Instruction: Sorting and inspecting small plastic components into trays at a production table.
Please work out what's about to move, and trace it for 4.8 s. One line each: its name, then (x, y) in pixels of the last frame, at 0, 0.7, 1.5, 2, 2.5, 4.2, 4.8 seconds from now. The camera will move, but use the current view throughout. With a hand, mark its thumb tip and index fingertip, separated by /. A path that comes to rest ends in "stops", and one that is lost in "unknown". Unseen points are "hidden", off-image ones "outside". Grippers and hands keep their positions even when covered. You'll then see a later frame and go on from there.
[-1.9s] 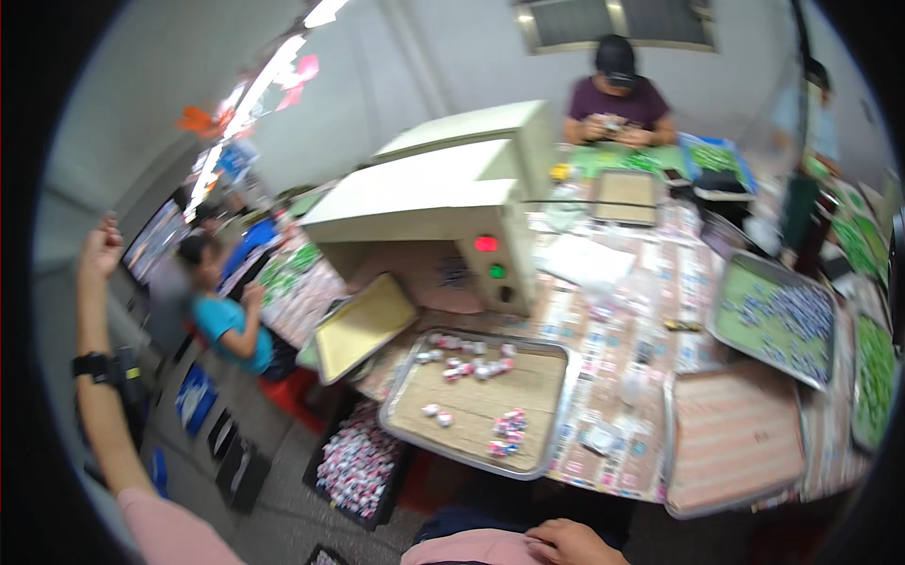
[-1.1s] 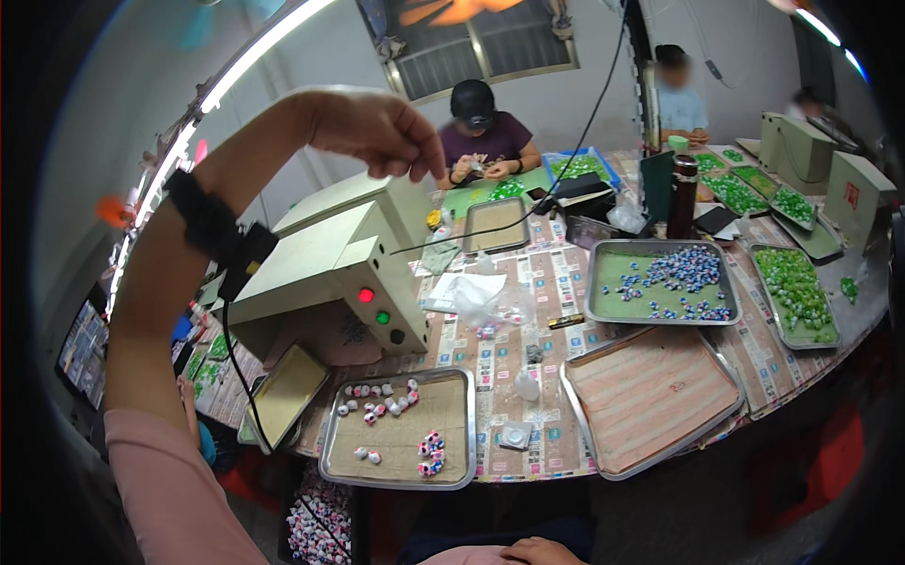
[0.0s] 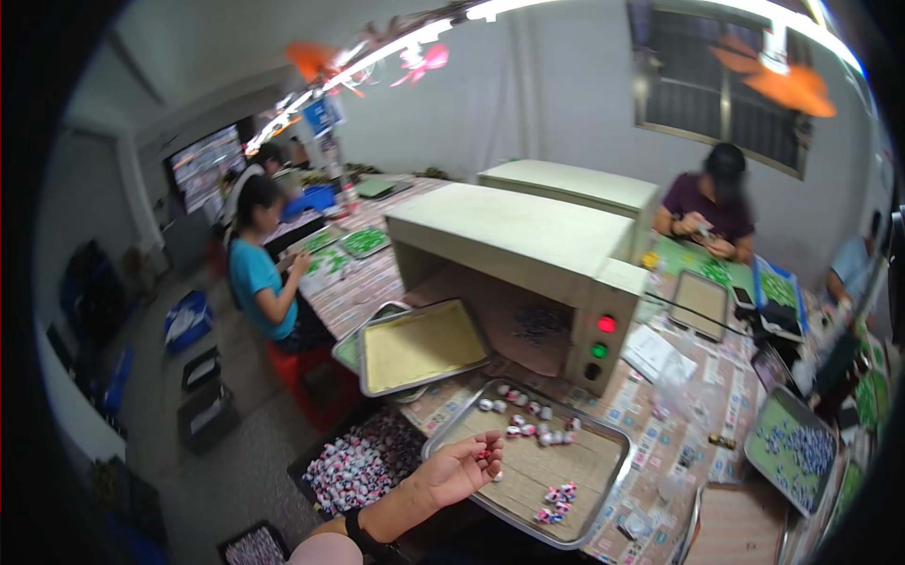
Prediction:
tiny pink plastic piece: (485, 453) (536, 441) (586, 424) hidden hidden hidden hidden
left hand: (482, 447)/(497, 434) (445, 405)/(456, 400) (585, 415)/(597, 415) (654, 405)/(665, 403) (653, 417)/(663, 414) (728, 502)/(732, 510) (573, 432)/(596, 440)
right hand: outside outside outside outside outside (734, 510)/(720, 494) (818, 447)/(822, 434)

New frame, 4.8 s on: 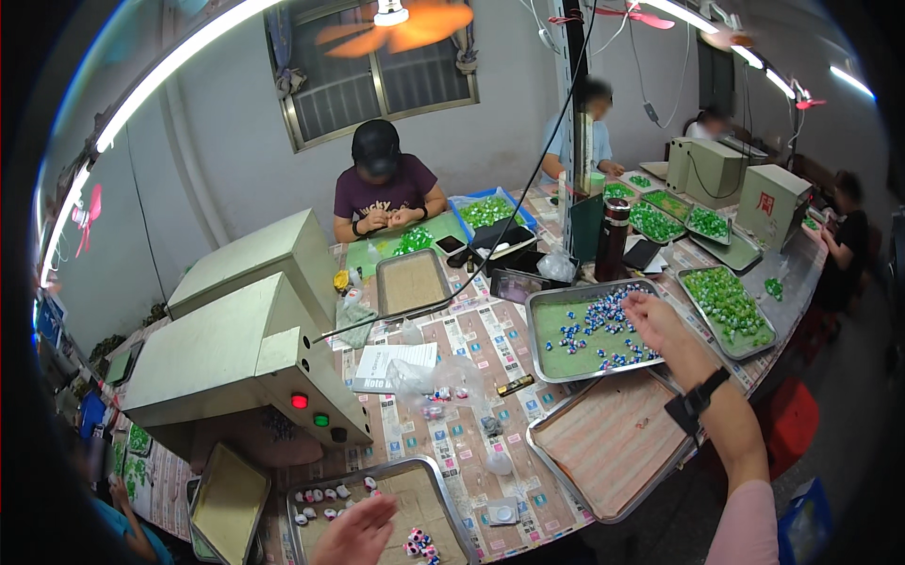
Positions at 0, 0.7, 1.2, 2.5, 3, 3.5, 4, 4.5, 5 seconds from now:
handful of blue toy bodies: (278, 420) (278, 420) (278, 420) (278, 420) hidden hidden hidden hidden (246, 417)
left hand: (351, 513)/(381, 500) outside outside (316, 424)/(280, 407) (299, 404)/(275, 392) (364, 407)/(356, 395) (297, 389)/(294, 383) (283, 395)/(284, 393) (233, 404)/(239, 403)
right hand: (631, 308)/(626, 295) (584, 255)/(583, 262) (581, 243)/(580, 261) (641, 445)/(636, 443) (612, 483)/(608, 484) (596, 509)/(595, 505) (609, 524)/(606, 522) (566, 523)/(562, 519) (581, 533)/(576, 529)

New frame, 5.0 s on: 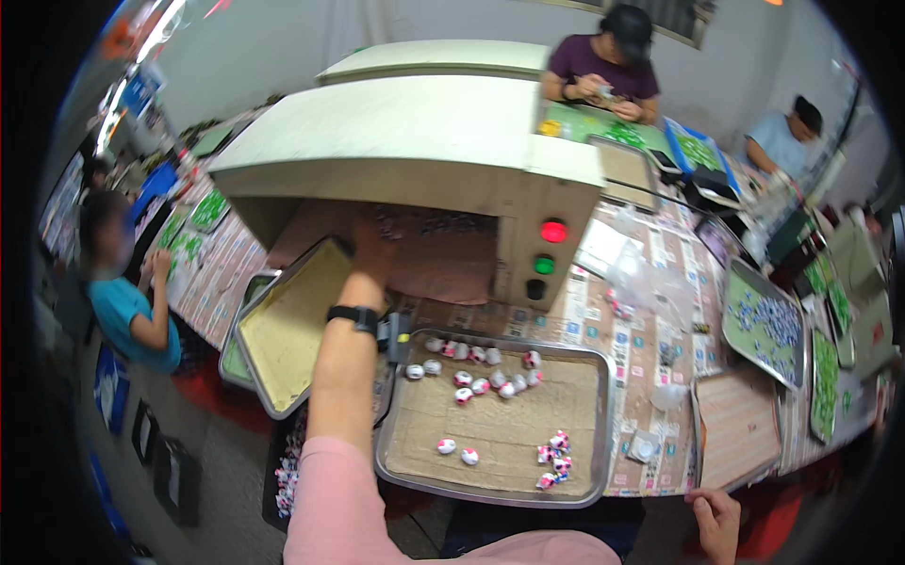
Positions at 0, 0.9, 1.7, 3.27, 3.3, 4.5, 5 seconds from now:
translucent glue bottle: (667, 395) (667, 395) (667, 395) (667, 395) (667, 395) (670, 477) (669, 474)
handful of blue toy bodies: (385, 223) (690, 477) (711, 466) stops
white and pink toy head: (470, 455) hidden hidden (483, 452) (499, 458) (548, 500) (549, 499)
white and pink toy head: (447, 446) hidden hidden (469, 477) (483, 483) (525, 521) (527, 520)
left hand: (368, 204)/(378, 205) (718, 448)/(717, 449) (732, 440)/(729, 440) (484, 452)/(497, 446) (496, 454)/(514, 451) (537, 504)/(558, 488) (542, 503)/(559, 488)
right hand: (698, 497)/(692, 492) (687, 516)/(684, 509) (729, 496)/(727, 488) (717, 486)/(723, 475) (715, 487)/(721, 475) (654, 479)/(672, 465) (655, 476)/(672, 460)

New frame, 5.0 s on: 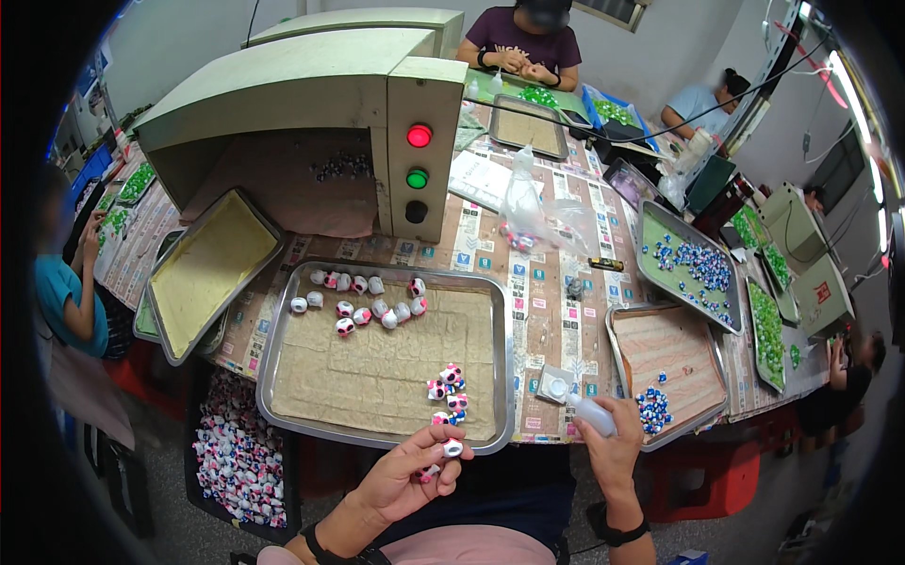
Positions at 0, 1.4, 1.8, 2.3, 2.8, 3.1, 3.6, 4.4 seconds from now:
translucent glue bottle: (594, 415) (578, 330) stops
white and pink toy head: (452, 448) (440, 447) (380, 413) (312, 365) (259, 319) (441, 443) (513, 449) (513, 450)
white and pink toy head: (428, 472) (417, 463) hidden hidden hidden hidden (494, 455) (486, 457)
white and pink toy head: hidden (203, 247) (203, 247) hidden hidden hidden (493, 484) hidden
small blue toy body: hidden hidden hidden hidden hidden (661, 411) (620, 421) (568, 397)
left hand: (440, 448)/(459, 432) (427, 445)/(448, 431) (278, 348)/(280, 339) (214, 257)/(209, 250) (244, 315)/(265, 302) (428, 439)/(456, 440) (506, 456)/(521, 434) (507, 459)/(520, 438)
right hand: (580, 422)/(598, 403) (577, 343)/(588, 317) (633, 393)/(644, 370) (651, 440)/(655, 426) (666, 416)/(670, 405) (652, 407)/(657, 396) (620, 429)/(618, 414) (575, 402)/(574, 389)

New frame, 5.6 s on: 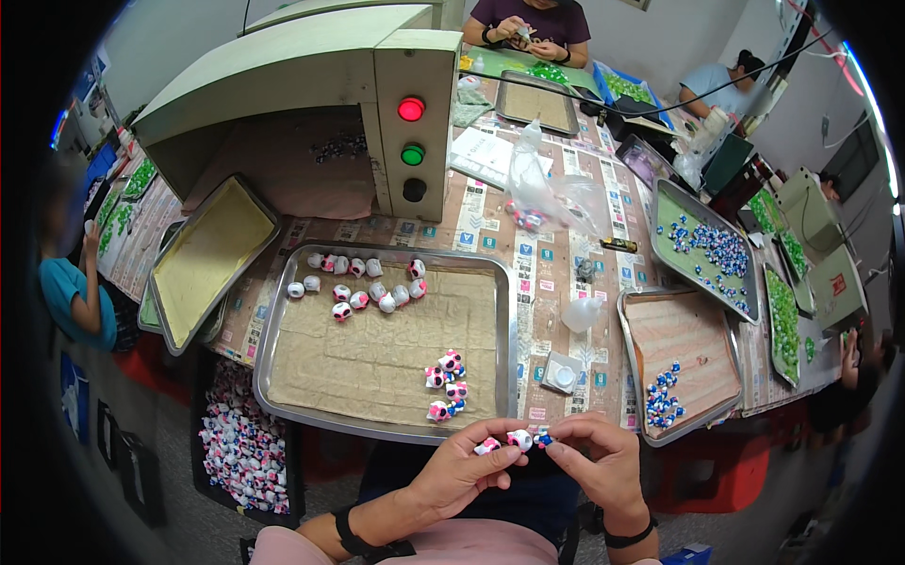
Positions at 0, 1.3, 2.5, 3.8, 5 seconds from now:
white and pink toy head: (519, 441) (525, 451) (506, 449) (383, 375) (383, 375)
white and pink toy head: (488, 446) (485, 453) (465, 447) (500, 440) (513, 442)
small blue toy body: (543, 439) (540, 453) (523, 452) (399, 377) (399, 377)
small blue toy body: hidden hidden hidden (638, 405) (565, 386)
left hand: (514, 451)/(523, 425) (520, 465)/(526, 442) (502, 456)/(505, 439) (491, 432)/(518, 430) (503, 451)/(520, 429)
right hand: (552, 450)/(552, 433) (542, 465)/(545, 449) (523, 460)/(524, 448) (641, 412)/(641, 398) (573, 392)/(572, 383)

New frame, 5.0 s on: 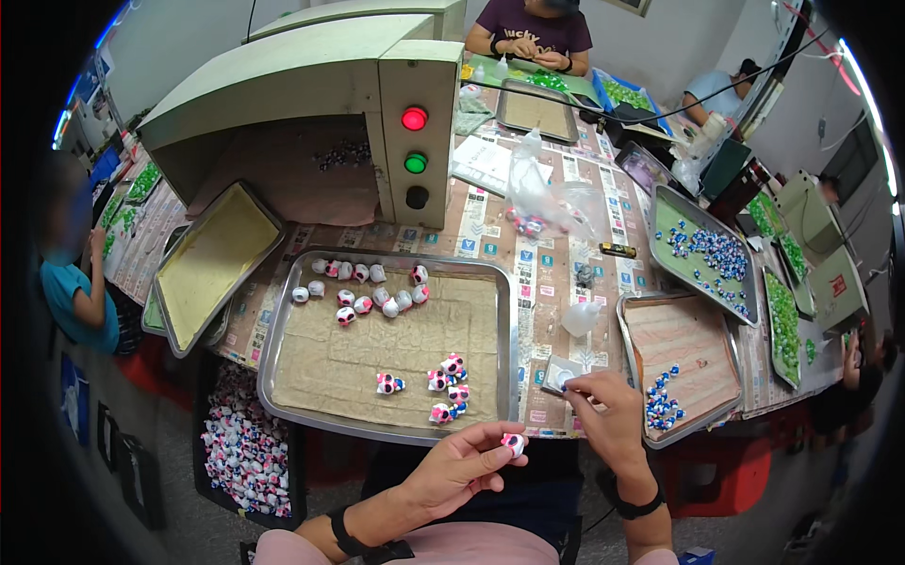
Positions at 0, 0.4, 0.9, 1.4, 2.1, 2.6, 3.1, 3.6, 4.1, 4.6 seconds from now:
white and pink toy head: (513, 444) (520, 443) (524, 453) (523, 461) (404, 404) (392, 385) stops
white and pink toy head: hidden hidden hidden hidden hidden (357, 412) (490, 442) (502, 446) (509, 442) (519, 450)
small blue toy body: (564, 388) (540, 443) (536, 451) (535, 456) (418, 400) (406, 386) stops
small blue toy body: hidden hidden hidden hidden hidden (667, 372) (587, 392) (565, 379) (559, 402) (533, 449)
left hand: (504, 452)/(520, 431) (514, 452)/(525, 427) (518, 463)/(525, 439) (519, 469)/(528, 447) (408, 417)/(408, 396) (394, 397)/(394, 377) (484, 442)/(497, 429) (493, 450)/(510, 429) (499, 445)/(516, 424) (513, 457)/(527, 435)
right hand: (572, 394)/(571, 385) (550, 451)/(552, 435) (542, 460)/(546, 444) (541, 465)/(544, 450) (664, 389)/(666, 374) (671, 378)/(668, 367) (593, 398)/(592, 384) (573, 382)/(573, 376) (571, 407)/(572, 397) (540, 455)/(540, 440)

